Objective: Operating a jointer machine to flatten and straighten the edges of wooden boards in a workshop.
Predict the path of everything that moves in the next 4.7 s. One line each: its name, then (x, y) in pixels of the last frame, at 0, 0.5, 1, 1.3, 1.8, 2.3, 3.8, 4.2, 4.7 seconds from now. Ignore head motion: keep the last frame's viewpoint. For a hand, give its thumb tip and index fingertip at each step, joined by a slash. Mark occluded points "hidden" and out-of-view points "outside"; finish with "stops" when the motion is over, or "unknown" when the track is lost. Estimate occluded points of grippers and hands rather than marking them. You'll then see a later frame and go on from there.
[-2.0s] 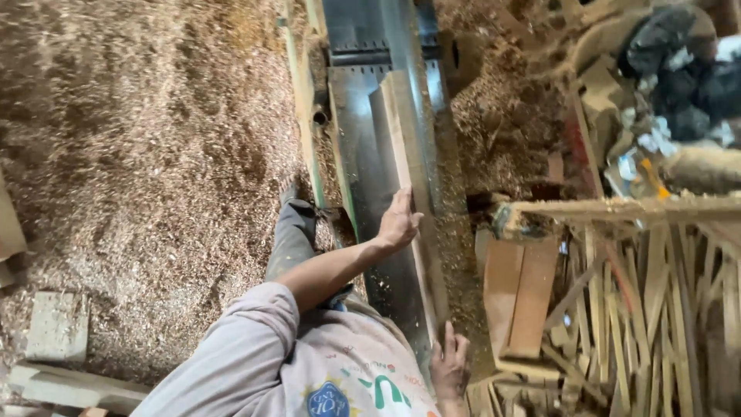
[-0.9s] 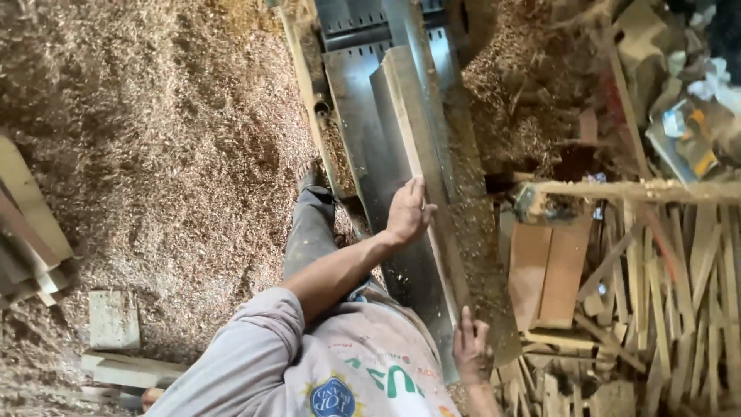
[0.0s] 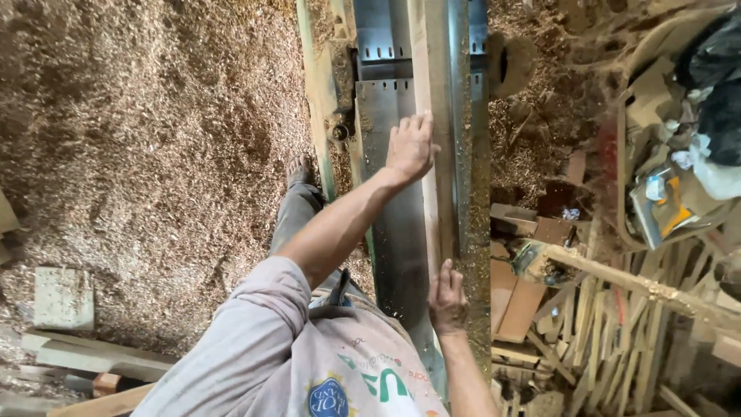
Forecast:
long pale wooden board: (440, 130) (410, 74) outside outside outside (424, 173) (415, 50) outside outside
left hand: (437, 149)/(430, 114) (415, 40)/(400, 13) (199, 201)/(194, 202) (214, 246)/(217, 246) (242, 103)/(228, 97) (431, 160)/(418, 123) outside outside (215, 73)/(209, 72)
right hand: (435, 277)/(446, 261) (423, 175)/(430, 153) (413, 13)/outside outside outside (427, 288)/(439, 272) (421, 164)/(429, 138) (410, 1)/outside outside

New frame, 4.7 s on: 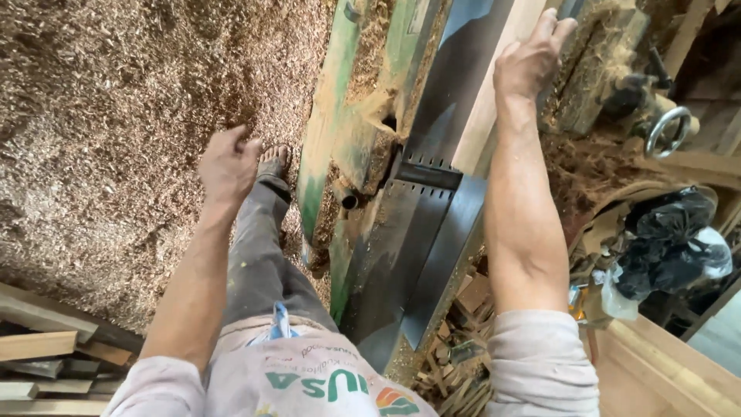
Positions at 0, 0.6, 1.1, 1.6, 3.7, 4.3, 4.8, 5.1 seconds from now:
long pale wooden board: (527, 14) (464, 220) (413, 334) (435, 294) outside outside outside outside
left hand: (254, 141)/(245, 130) (465, 227)/(470, 201) (415, 360)/(418, 335) (435, 319)/(437, 291) unknown
right hand: (531, 45)/(552, 13) (413, 318)/(435, 302) outside (385, 397)/(398, 391) (504, 56)/(530, 27) outside outside (365, 11)/(352, 21)

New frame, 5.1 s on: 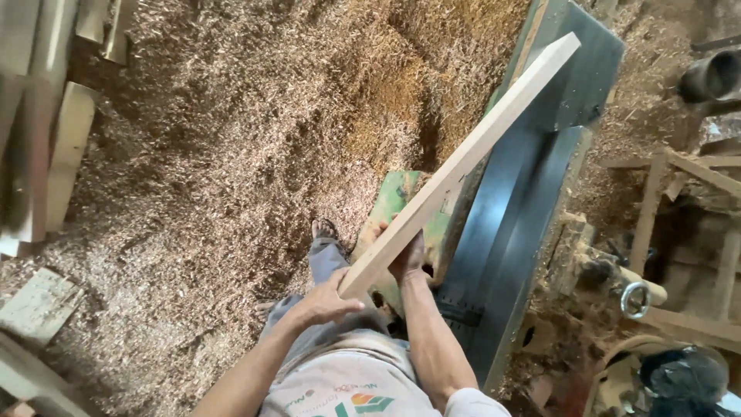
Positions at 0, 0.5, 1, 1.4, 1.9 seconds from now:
long pale wooden board: (463, 164) (382, 245) (332, 324) (309, 316) (323, 329)
left hand: (375, 312)/(358, 271) (259, 383)/(257, 345) outside outside outside
right hand: (426, 219)/(415, 219) (396, 231)/(369, 231) (338, 313)/(312, 314) (316, 329)/(295, 307) (324, 329)/(301, 313)

